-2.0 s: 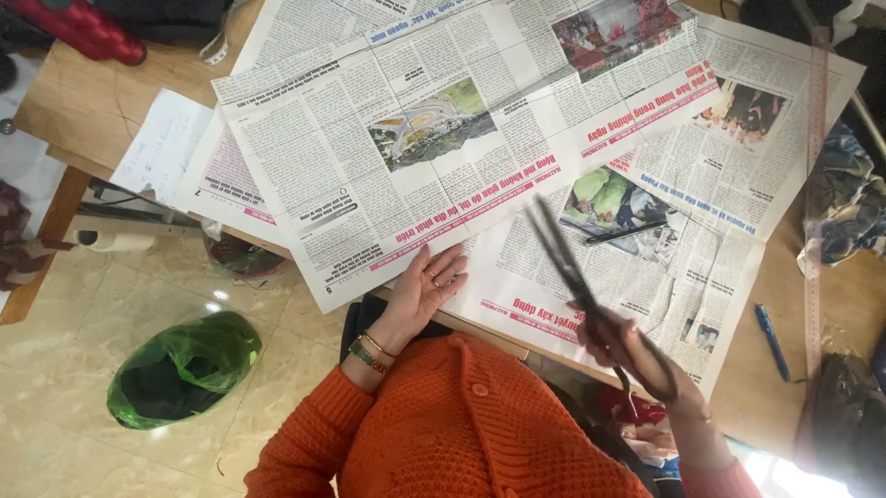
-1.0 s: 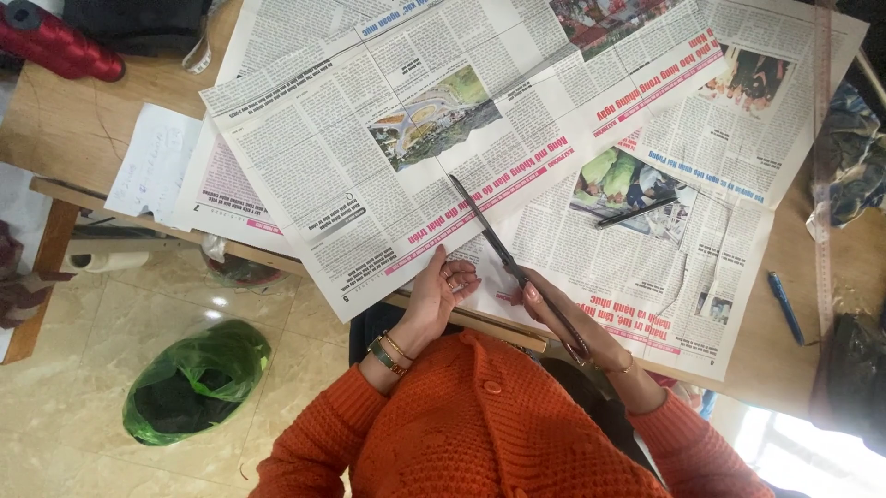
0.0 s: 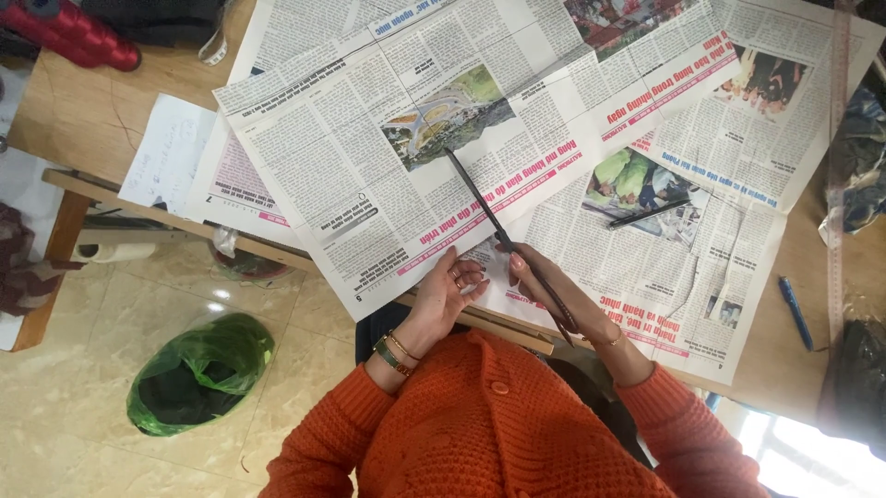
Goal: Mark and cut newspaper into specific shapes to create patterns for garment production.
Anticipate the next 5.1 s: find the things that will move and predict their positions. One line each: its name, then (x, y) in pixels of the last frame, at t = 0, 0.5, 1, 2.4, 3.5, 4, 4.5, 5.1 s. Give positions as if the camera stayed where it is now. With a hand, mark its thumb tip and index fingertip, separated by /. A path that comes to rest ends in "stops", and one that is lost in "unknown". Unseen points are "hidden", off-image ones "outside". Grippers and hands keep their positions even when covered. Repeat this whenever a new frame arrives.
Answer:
large black scissors: (509, 246) (493, 224) (479, 202) (440, 151) (419, 124) (422, 128) stops
long folded newspaper sheet: (475, 119) (472, 120) (474, 119) (479, 113) (482, 111) (496, 94) (476, 89) (492, 82)
left hand: (451, 248)/(473, 265) (454, 253)/(474, 261) (456, 255)/(479, 254) (457, 258)/(484, 257) (455, 258)/(483, 259) (446, 253)/(471, 256) (397, 260)/(413, 260) (326, 274)/(347, 265)
right hand: (514, 252)/(495, 253) (491, 228)/(481, 238) (474, 206)/(474, 216) (424, 149)/(436, 166) (398, 122)/(412, 137) (396, 120)/(416, 139) (408, 118)/(414, 142) (414, 117)/(422, 142)

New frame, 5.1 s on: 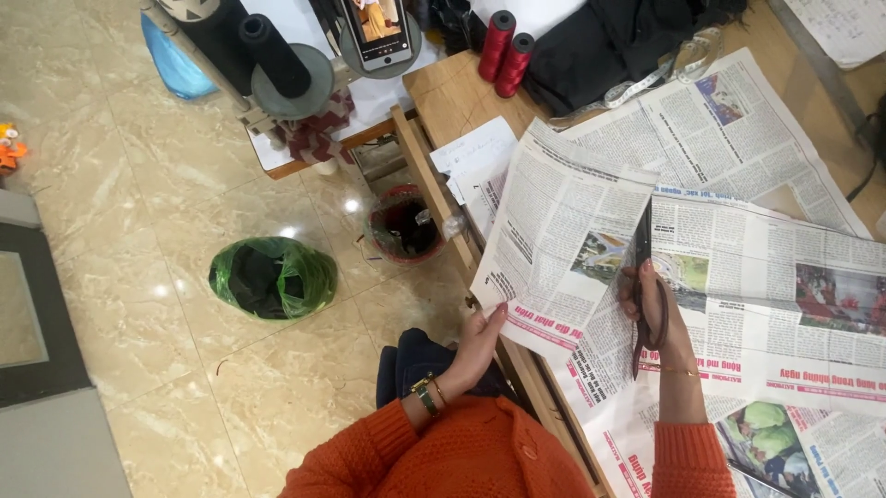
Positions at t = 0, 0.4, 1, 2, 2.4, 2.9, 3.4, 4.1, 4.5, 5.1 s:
large black scissors: (644, 270) (649, 279) (648, 269) (655, 270) (694, 286) (704, 296) (651, 363) (603, 391) (594, 377) (594, 372)
long folded newspaper sheet: (734, 284) (788, 308) stops
rectangular newspaper piece: (561, 242) (569, 273) (529, 255) (534, 235) (567, 228) (581, 241) (583, 231) (592, 232) stops
left hand: (506, 301)/(518, 306) (492, 315)/(495, 326) (449, 270)/(454, 260) (459, 266)/(464, 257) (484, 235)/(490, 232) (503, 298)/(511, 288) (518, 288)/(515, 258) (539, 305)/(532, 271) stops
right hand: (647, 257)/(623, 274) (650, 262)/(624, 278) (654, 260)/(621, 281) (627, 267)/(639, 264) (658, 283)/(677, 279) (678, 288)/(688, 290) (654, 385)/(621, 374) (622, 404)/(574, 387) (607, 381)/(574, 361) (603, 376)/(570, 358)

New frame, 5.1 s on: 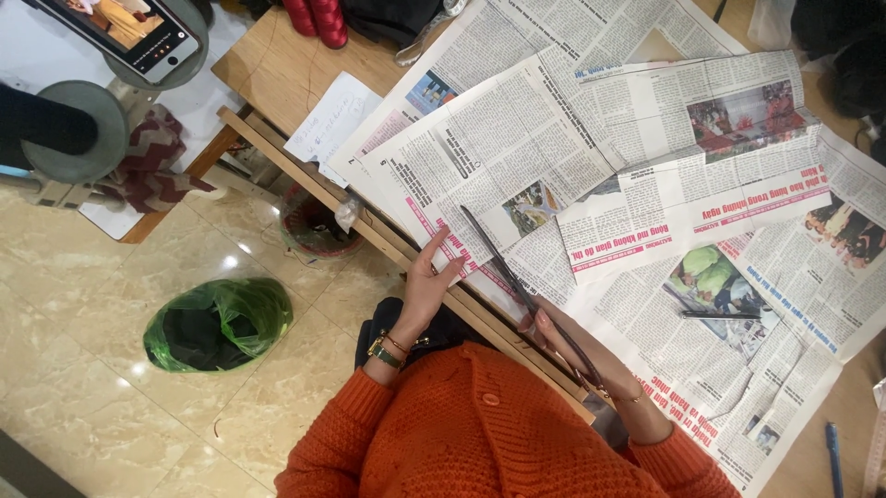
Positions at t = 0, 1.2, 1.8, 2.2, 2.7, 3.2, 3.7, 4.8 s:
large black scissors: (530, 304) (524, 319) (510, 304) (493, 285) (482, 268) (474, 256) (468, 248) (466, 246)
rectangular newspaper piece: (487, 163) (490, 182) (485, 177) stops
left hand: (464, 258)/(446, 226) (415, 216)/(412, 187) (418, 217)/(421, 194) (410, 215)/(414, 190) (404, 211)/(399, 183) stops
right hand: (536, 308)/(508, 296) (531, 343)/(515, 311) (511, 314)/(492, 312) (486, 298)/(480, 281) (475, 277)/(468, 274) (461, 266)/(463, 268) (455, 257)/(460, 257) (450, 253)/(457, 253)

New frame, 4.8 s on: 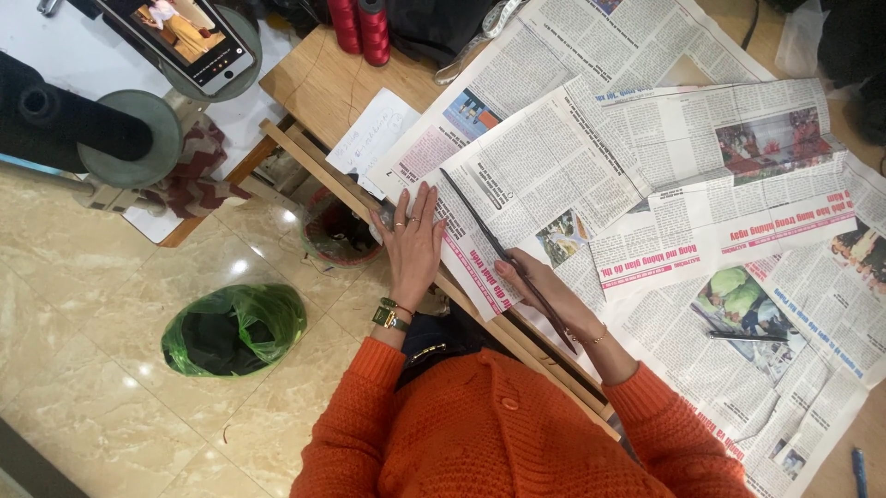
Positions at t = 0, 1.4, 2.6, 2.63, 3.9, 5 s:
large black scissors: (505, 257) (619, 307) (592, 275) (592, 275) (581, 254) (551, 227)
left hand: (444, 220)/(434, 190) (550, 275)/(534, 230) (515, 269)/(546, 240) (515, 269)/(546, 240) (484, 187)/(481, 157) (482, 184)/(477, 155)
right hand: (492, 263)/(493, 264) (636, 314)/(596, 303) (605, 281)/(578, 293) (604, 282)/(577, 291) (578, 257)/(571, 281) (544, 228)/(539, 247)

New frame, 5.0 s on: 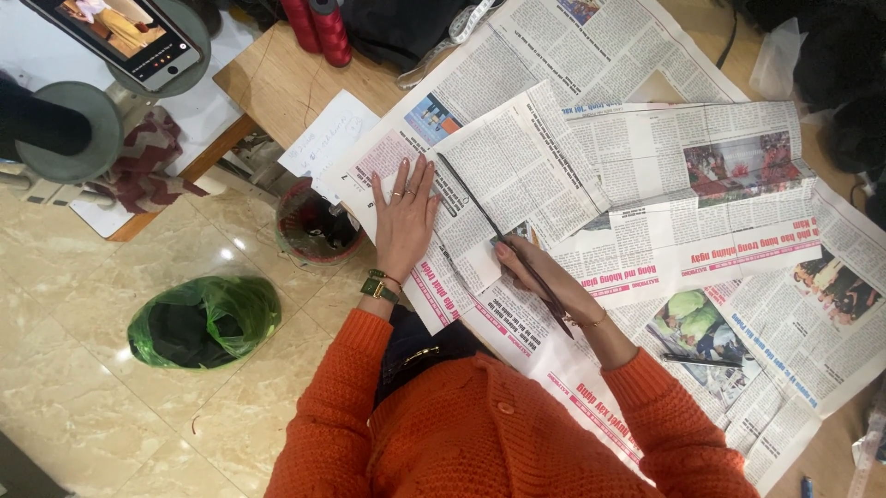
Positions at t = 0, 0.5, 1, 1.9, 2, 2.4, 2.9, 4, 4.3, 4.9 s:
large black scissors: (504, 242) (502, 239) (583, 294) (639, 340) (640, 338) (612, 294) (613, 286) (609, 282) (608, 283) (591, 259)
left hand: (438, 195)/(434, 164) (438, 195)/(434, 163) (414, 264)/(376, 257) (499, 212)/(497, 176) (502, 186)/(495, 148) (508, 193)/(490, 150) stops
right hand: (494, 243)/(494, 261) (492, 242)/(493, 255) (588, 308)/(566, 305) (660, 349)/(617, 340) (659, 344)/(616, 337) (625, 307)/(592, 297) (626, 298)/(595, 285) (626, 294)/(599, 281) (612, 293)/(590, 289) (595, 259)/(578, 273)

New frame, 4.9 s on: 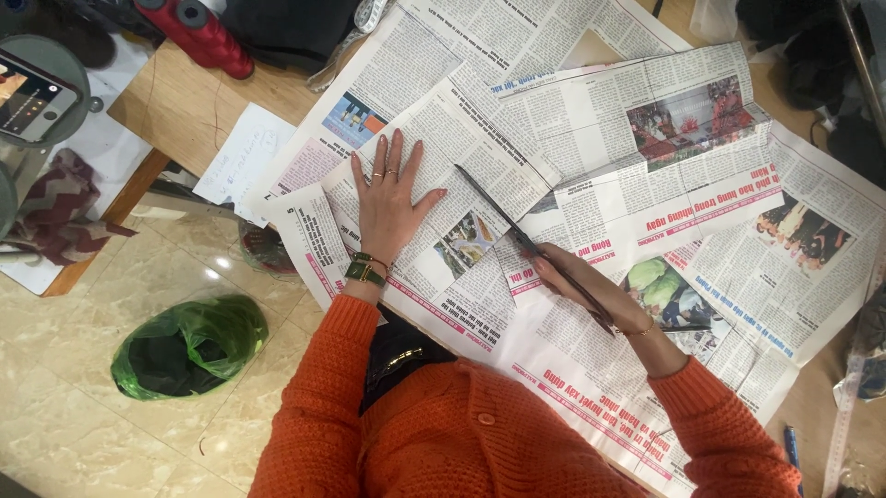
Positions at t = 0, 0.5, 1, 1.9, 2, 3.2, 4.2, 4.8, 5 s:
large black scissors: (532, 249) (512, 227) (499, 213) (485, 197) (484, 196) (772, 355) (743, 363) stops
long folded newspaper sheet: (634, 160) (634, 160) (634, 160) (634, 160) (634, 160) (634, 160) (616, 177) (733, 220) (774, 235)
narrow newspaper strip: (310, 245) (310, 245) (310, 245) (310, 245) (310, 245) (310, 245) (334, 277) (342, 272) (325, 255)
left hand: (446, 189)/(421, 145) (440, 181)/(413, 139) (437, 179)/(411, 139) (437, 179)/(409, 138) (437, 178)/(409, 138) (415, 188)/(395, 144) (312, 205)/(307, 194) (315, 201)/(302, 184) (287, 243)/(240, 236)
right hand: (532, 251)/(524, 263) (505, 232)/(502, 244) (490, 219)/(497, 241) (472, 203)/(479, 216) (470, 202)/(479, 215) (737, 352)/(769, 368) (755, 130)/(767, 138) unknown

